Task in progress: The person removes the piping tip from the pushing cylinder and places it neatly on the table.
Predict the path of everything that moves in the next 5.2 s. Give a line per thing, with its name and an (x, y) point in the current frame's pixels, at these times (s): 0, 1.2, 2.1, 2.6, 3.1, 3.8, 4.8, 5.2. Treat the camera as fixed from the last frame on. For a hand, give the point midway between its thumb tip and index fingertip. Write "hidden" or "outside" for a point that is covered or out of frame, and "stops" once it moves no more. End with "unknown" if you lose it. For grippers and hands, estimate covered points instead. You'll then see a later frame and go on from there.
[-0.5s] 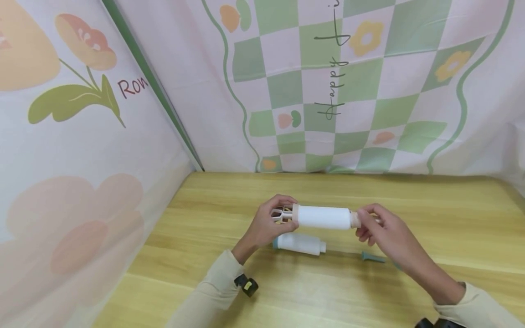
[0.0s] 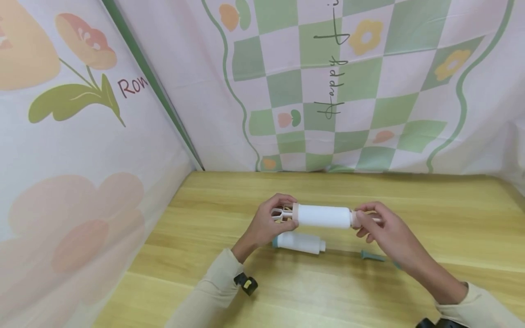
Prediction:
white piping cylinder with pink plunger: (317, 216) (315, 216) (308, 215) (304, 206) (296, 196) (292, 196) (295, 199) (296, 200)
pink screw ring: (355, 219) (356, 219) (359, 216) (361, 217) (361, 216) (365, 218) (370, 221) (371, 221)
long pink piping tip: (372, 220) (370, 221) (374, 222) (376, 222) (376, 222) (378, 222) (381, 224) (382, 225)
left hand: (308, 212) (306, 212) (300, 214) (296, 208) (293, 198) stops
right hand: (367, 211) (367, 215) (372, 214) (372, 214) (372, 214) (375, 216) (380, 218) (381, 219)

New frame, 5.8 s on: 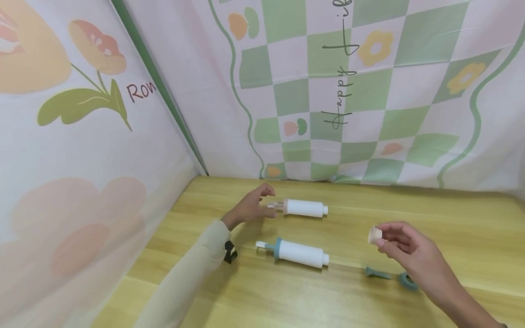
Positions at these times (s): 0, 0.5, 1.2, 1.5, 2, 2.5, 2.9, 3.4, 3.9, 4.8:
pink screw ring: (375, 235) (372, 237) (363, 237) (357, 239) (353, 245) (350, 247) (349, 247) (343, 239) (346, 245) (345, 247)
left hand: (286, 205) (286, 211) (309, 221) (322, 230) (351, 243) (357, 246) (358, 248) (353, 241) (357, 246) (354, 246)
right hand: (389, 234) (387, 235) (379, 236) (373, 238) (368, 243) (366, 244) (366, 244) (376, 250) (376, 250) (369, 250)

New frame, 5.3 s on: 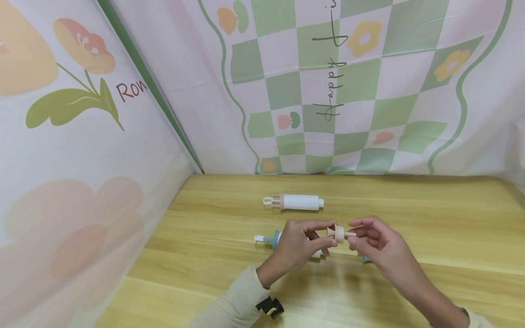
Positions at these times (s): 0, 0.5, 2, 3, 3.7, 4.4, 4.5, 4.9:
pink screw ring: (340, 234) (342, 235) (375, 226) (403, 202) (402, 203) (393, 210) stops
long pink piping tip: (346, 234) (348, 235) (347, 225) (363, 193) (372, 197) (368, 208) stops
left hand: (348, 232) (350, 235) (351, 225) (368, 199) (376, 200) (371, 211) stops
right hand: (361, 231) (357, 233) (387, 224) (415, 201) (410, 201) (402, 207) stops

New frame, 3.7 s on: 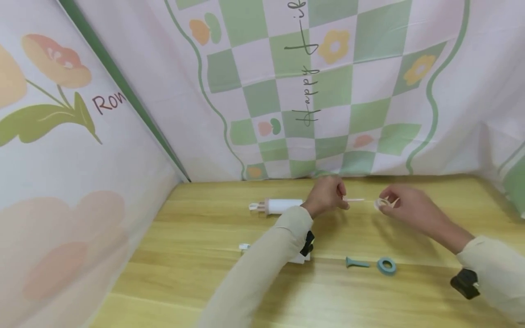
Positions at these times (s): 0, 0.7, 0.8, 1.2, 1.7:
long pink piping tip: (354, 200) (351, 211) stops
left hand: (357, 203) (354, 213) (354, 215) (355, 216) (356, 211)

